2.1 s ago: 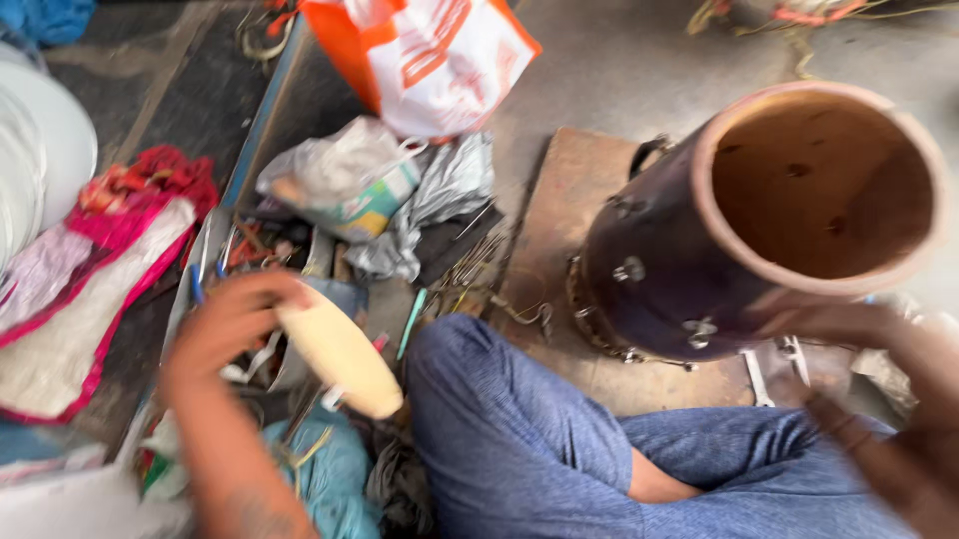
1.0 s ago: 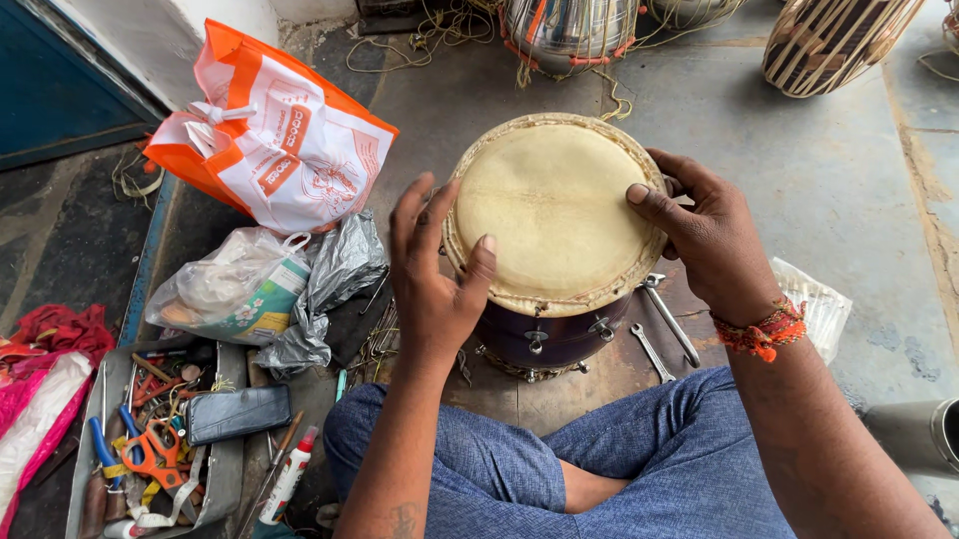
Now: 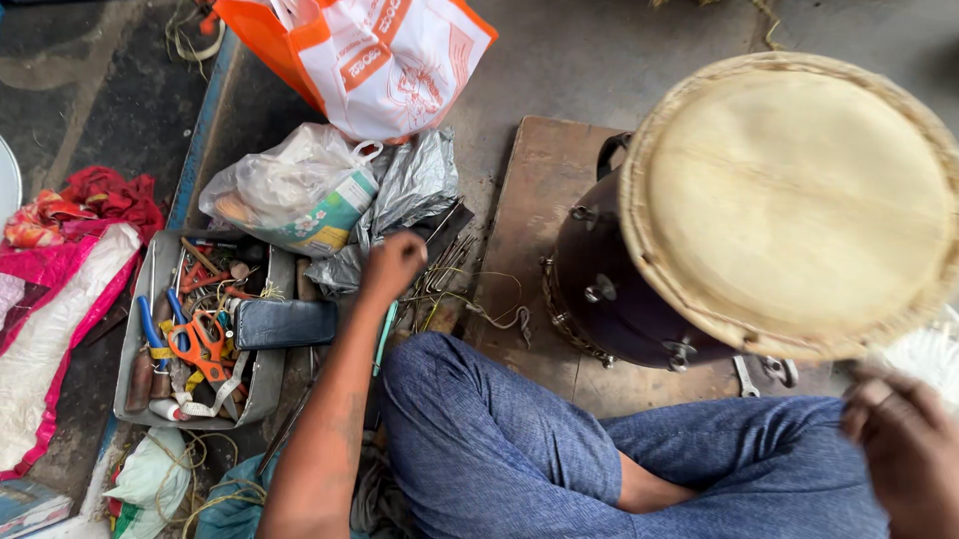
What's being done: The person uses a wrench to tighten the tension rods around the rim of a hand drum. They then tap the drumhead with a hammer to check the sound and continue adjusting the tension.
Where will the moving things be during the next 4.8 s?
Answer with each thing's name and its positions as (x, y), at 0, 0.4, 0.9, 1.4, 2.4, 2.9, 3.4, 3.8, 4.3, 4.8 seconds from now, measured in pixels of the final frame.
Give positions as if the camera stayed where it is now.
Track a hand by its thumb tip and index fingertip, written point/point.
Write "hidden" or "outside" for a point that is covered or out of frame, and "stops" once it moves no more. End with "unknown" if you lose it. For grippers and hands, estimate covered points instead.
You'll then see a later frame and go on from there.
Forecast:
hooked metal tension rod: hidden hidden (424, 267) (451, 298) (590, 421) (590, 408) (625, 441) (699, 441) (722, 428) (686, 362)
hooked metal tension rod: hidden hidden hidden hidden (429, 275) (381, 277) (557, 384) (610, 482) hidden hidden
left hand: (433, 236)/(431, 232) (454, 279)/(435, 264) (416, 262)/(411, 254) (438, 302)/(446, 293) (435, 278)/(428, 274) (404, 265)/(404, 254) (554, 374)/(563, 325) (636, 437)/(634, 427) (627, 425)/(629, 415) (628, 403)/(625, 385)
right hand: (873, 378)/(853, 365) (810, 429)/(804, 418) (753, 428)/(740, 418) (594, 424)/(595, 394) (590, 445)/(585, 449) (606, 425)/(573, 432) (639, 475)/(601, 458) (695, 473)/(669, 437) (729, 452)/(693, 404) (675, 394)/(676, 354)

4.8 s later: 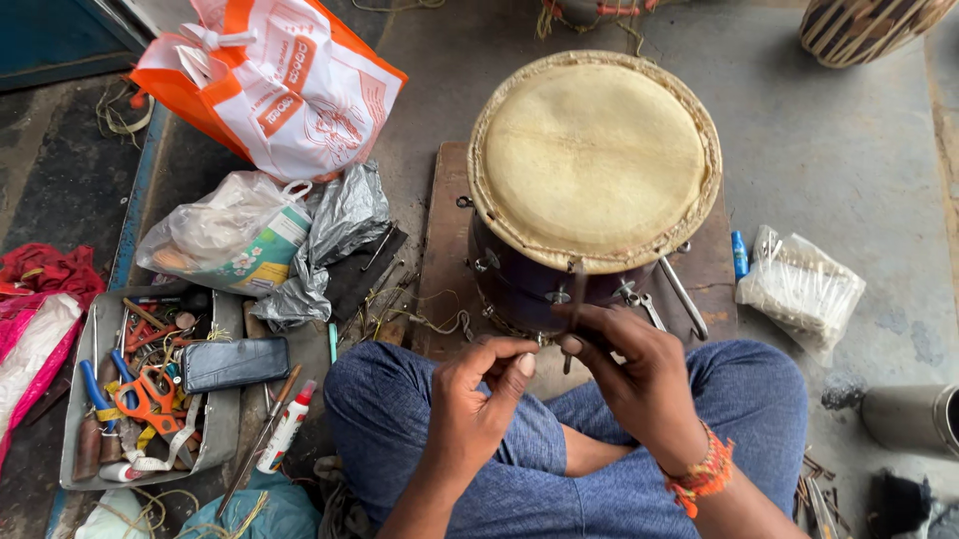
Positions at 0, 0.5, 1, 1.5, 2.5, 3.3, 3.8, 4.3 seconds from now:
hooked metal tension rod: (572, 317) (563, 299) (529, 331) (354, 286) hidden hidden hidden hidden
hooked metal tension rod: hidden hidden hidden hidden (559, 431) (539, 374) (517, 364) (519, 367)
left hand: (533, 363)/(532, 351) (522, 346)/(522, 339) (531, 354)/(527, 337) (365, 280)/(361, 288) (554, 448)/(556, 418) (586, 405)/(573, 397) (566, 387)/(552, 377) (563, 390)/(553, 381)
right hand: (568, 347)/(564, 313) (548, 330)/(540, 311) (553, 379)/(537, 349) (600, 470)/(589, 452) (600, 431)/(589, 399) (577, 434)/(571, 420) (571, 474)/(576, 409) (584, 454)/(584, 403)

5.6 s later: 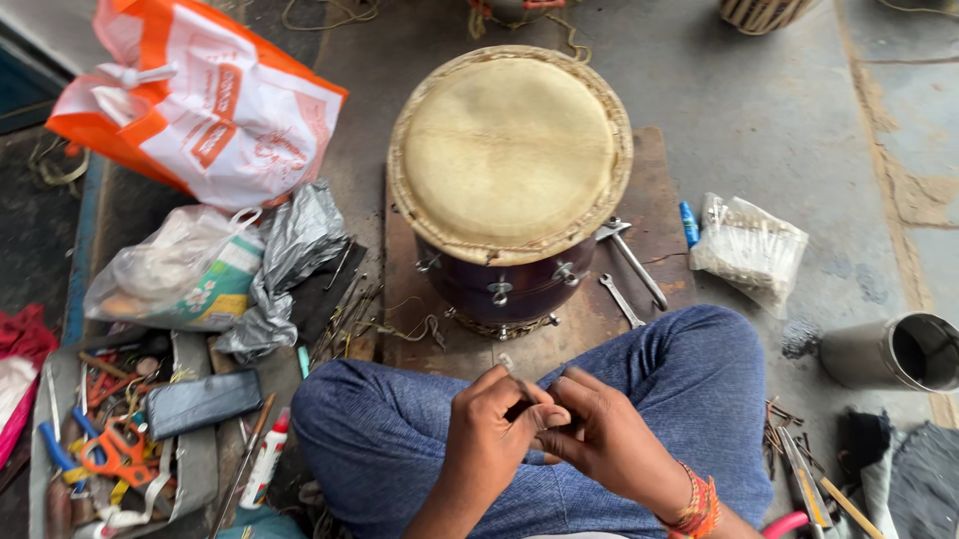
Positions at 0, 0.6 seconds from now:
right hand: (537, 440)/(552, 423) (537, 453)/(562, 440)

